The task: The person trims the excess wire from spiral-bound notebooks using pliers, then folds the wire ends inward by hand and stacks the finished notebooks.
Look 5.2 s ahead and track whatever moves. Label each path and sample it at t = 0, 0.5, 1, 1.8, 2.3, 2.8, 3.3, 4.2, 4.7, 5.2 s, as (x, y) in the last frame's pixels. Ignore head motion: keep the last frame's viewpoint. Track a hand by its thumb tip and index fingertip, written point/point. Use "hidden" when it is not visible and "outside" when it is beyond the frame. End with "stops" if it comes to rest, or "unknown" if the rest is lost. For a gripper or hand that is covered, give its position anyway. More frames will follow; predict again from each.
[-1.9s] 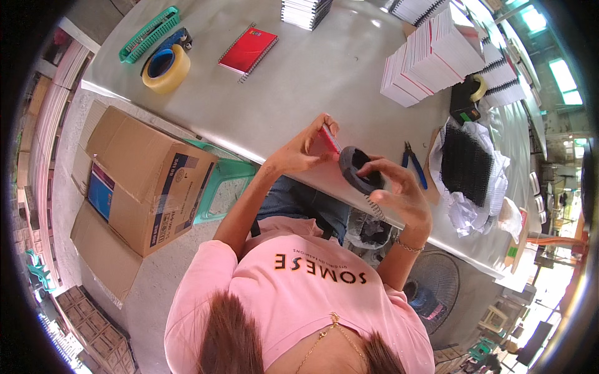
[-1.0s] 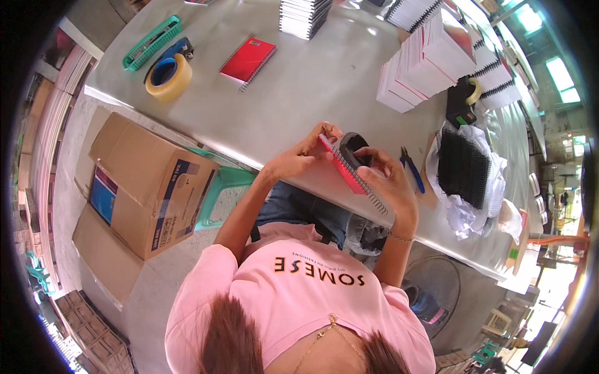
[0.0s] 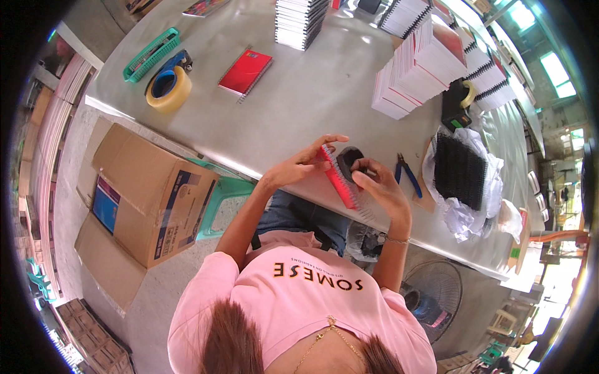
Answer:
curved black rubber pad: (350, 160) (375, 136) stops
blue-handled pliers: (404, 171) (401, 172) (331, 179) (319, 180) (329, 194) (405, 175) (409, 178) stops
small red notebook: (340, 178) (345, 168) (341, 165) (338, 162) (338, 160) (243, 52) (247, 69) stops
small red notebook: hidden hidden hidden hidden hidden hidden (446, 40) (470, 38) (351, 155) (331, 158)
left hand: (329, 167)/(345, 140) (331, 159)/(334, 148) (324, 158)/(325, 151) (311, 162)/(315, 154) (313, 165)/(315, 155) (224, 57)/(221, 58) (223, 73)/(218, 77) (252, 51)/(246, 39) (345, 155)/(371, 120) (318, 159)/(338, 153)
right hand: (358, 173)/(358, 162) (395, 181)/(411, 168) (328, 194)/(341, 172) (315, 193)/(325, 171) (334, 187)/(325, 180) (399, 178)/(404, 168) (419, 153)/(421, 146) (474, 55)/(474, 57) (358, 164)/(355, 145) (466, 183)/(472, 179)

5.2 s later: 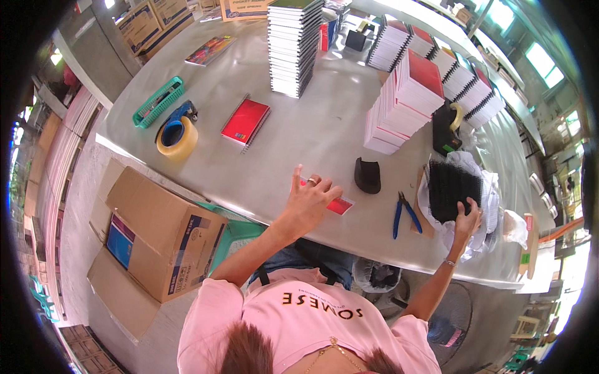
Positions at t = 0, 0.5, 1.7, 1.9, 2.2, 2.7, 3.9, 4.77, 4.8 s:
black spiral wire coil: hidden hidden (373, 209) (368, 211) (366, 211) (361, 208) (360, 203) (355, 218) (355, 219)
left hand: (317, 201)/(335, 194) (347, 215)/(339, 198) (344, 210)/(335, 197) (345, 212)/(338, 199) (345, 213)/(340, 199) (348, 212)/(340, 199) (332, 203)/(327, 182) (325, 202)/(313, 177) (325, 203)/(313, 177)
right hand: (463, 204)/(469, 199) (465, 220)/(475, 213) (369, 210)/(371, 200) (360, 212)/(364, 203) (358, 212)/(362, 204) (358, 211)/(359, 201) (357, 208)/(357, 200) (362, 207)/(365, 194) (362, 206)/(365, 193)

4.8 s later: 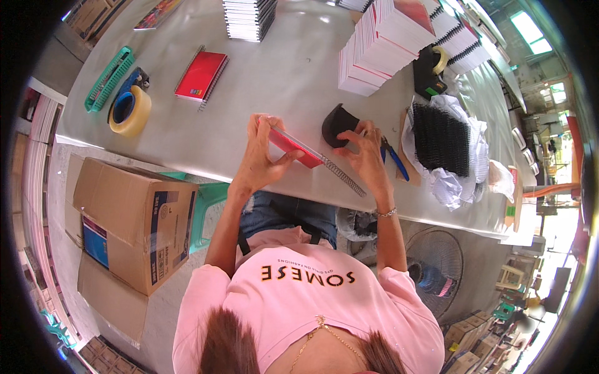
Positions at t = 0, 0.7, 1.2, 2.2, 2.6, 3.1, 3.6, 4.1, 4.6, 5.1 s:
curved black rubber pad: (339, 126) (344, 153) (332, 153) (329, 150) (336, 174) (342, 124) (342, 108) stops
blue-handled pliers: (392, 155) (392, 155) (392, 155) (392, 155) (392, 155) (392, 155) (390, 155) (364, 166) (299, 178) (298, 180)
small red notebook: (295, 149) (295, 150) (296, 151) (302, 161) (309, 164) (318, 160) (319, 149) stops
black spiral wire coil: (335, 169) (335, 176) (333, 172) (326, 174) (328, 176) (328, 162) (330, 139) (323, 133) stops
left hand: (298, 154)/(282, 126) (307, 162)/(284, 127) (310, 165)/(286, 115) (316, 178)/(295, 118) (319, 181)/(304, 124) (322, 170)/(304, 125) (305, 145)/(299, 134) (299, 146)/(298, 142) (298, 151)/(301, 146) (293, 155)/(296, 148)
right hand: (340, 153)/(343, 139) (347, 169)/(348, 167) (340, 167)/(340, 153) (340, 161)/(345, 158) (353, 179)/(350, 174) (342, 142)/(353, 133) (384, 163)/(400, 148) (353, 173)/(373, 144) (301, 194)/(309, 162) (302, 196)/(307, 165)

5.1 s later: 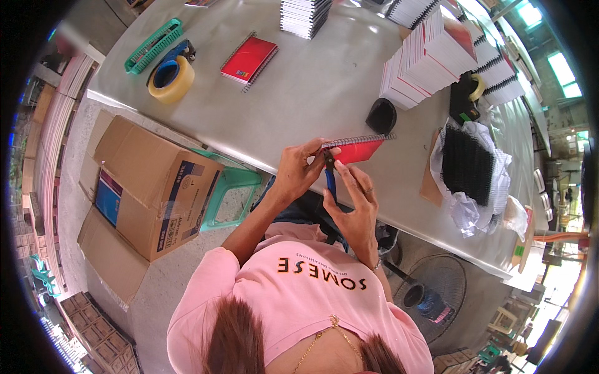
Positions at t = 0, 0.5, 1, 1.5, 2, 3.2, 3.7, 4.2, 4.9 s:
blue-handled pliers: (330, 175) (332, 175) (339, 186) (400, 173) (410, 166) (414, 172) stops
small red notebook: (356, 151) (354, 151) (351, 152) (301, 95) (249, 38) (253, 59) stops
small red notebook: (460, 36) (460, 36) (460, 36) (460, 36) (460, 36) (460, 36) (460, 36) (473, 35) (336, 130)
black spiral wire coil: (359, 140) (358, 139) (354, 138) (300, 76) (257, 23) (262, 69) stops
left hand: (328, 152)/(331, 146) (326, 153)/(330, 149) (322, 153)/(329, 147) (278, 93)/(271, 108) (226, 19)/(238, 14) (249, 54)/(251, 42) (245, 48)/(245, 34) (339, 47)/(352, 17) (330, 123)/(339, 118)
right hand: (329, 193)/(340, 163) (332, 190)/(340, 163) (344, 187)/(336, 167) (393, 172)/(400, 158) (402, 172)/(414, 160) (447, 141)/(451, 131) (483, 50)/(473, 51) (473, 49)/(482, 42) (481, 177)/(490, 173)

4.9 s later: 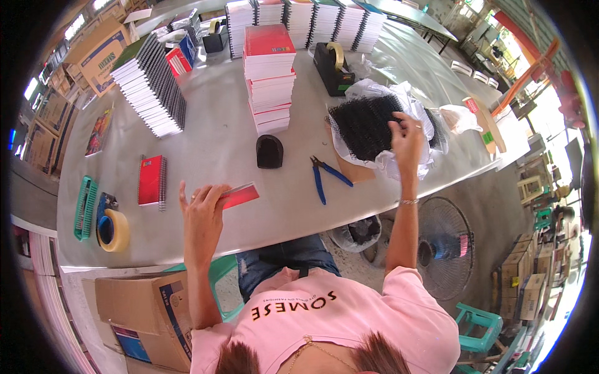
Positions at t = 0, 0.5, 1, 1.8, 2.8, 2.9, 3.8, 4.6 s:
small red notebook: (234, 197) (227, 211) stops
black spiral wire coil: hidden hidden hidden hidden (277, 184) (272, 187) (270, 191) (259, 192)
left hand: (223, 197)/(228, 188) (229, 212)/(228, 203) (257, 207)/(228, 202) (252, 202)/(229, 200) (255, 202)/(234, 197) (257, 202)/(236, 196) (256, 203)/(235, 198) (246, 206)/(230, 196)
right hand: (389, 124)/(394, 113) (408, 133)/(412, 126) (408, 132)/(414, 128) (413, 129)/(415, 130) (276, 191)/(276, 179) (269, 195)/(270, 184) (259, 197)/(258, 188) (256, 194)/(255, 188)

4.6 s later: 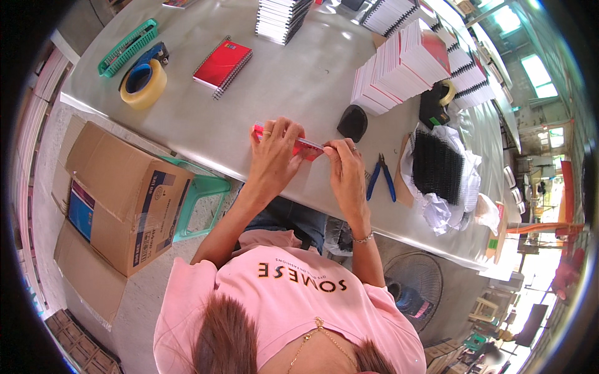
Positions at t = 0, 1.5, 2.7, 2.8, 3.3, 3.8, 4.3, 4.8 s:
curved black rubber pad: (353, 123) (352, 168) (329, 159) (336, 151) (327, 172) (324, 171) (356, 136) (356, 136)
small red notebook: (290, 145) (296, 149) (300, 155) (302, 154) (301, 156) (303, 161) (318, 152) (316, 153)
black spiral wire coil: (331, 151) (332, 184) (331, 181) (331, 178) (327, 184) (323, 179) (329, 150) (326, 149)
left hand: (306, 153)/(300, 134) (309, 166)/(292, 129) (311, 170)/(295, 116) (310, 169)/(295, 117) (308, 176)/(301, 125) (310, 179)/(305, 128) (315, 158)/(302, 130) (299, 145)/(298, 136)
right hand: (327, 150)/(330, 144) (367, 183)/(356, 169) (340, 179)/(338, 165) (338, 172)/(337, 159) (339, 192)/(329, 171) (331, 191)/(325, 172) (355, 148)/(376, 129) (366, 181)/(387, 165)

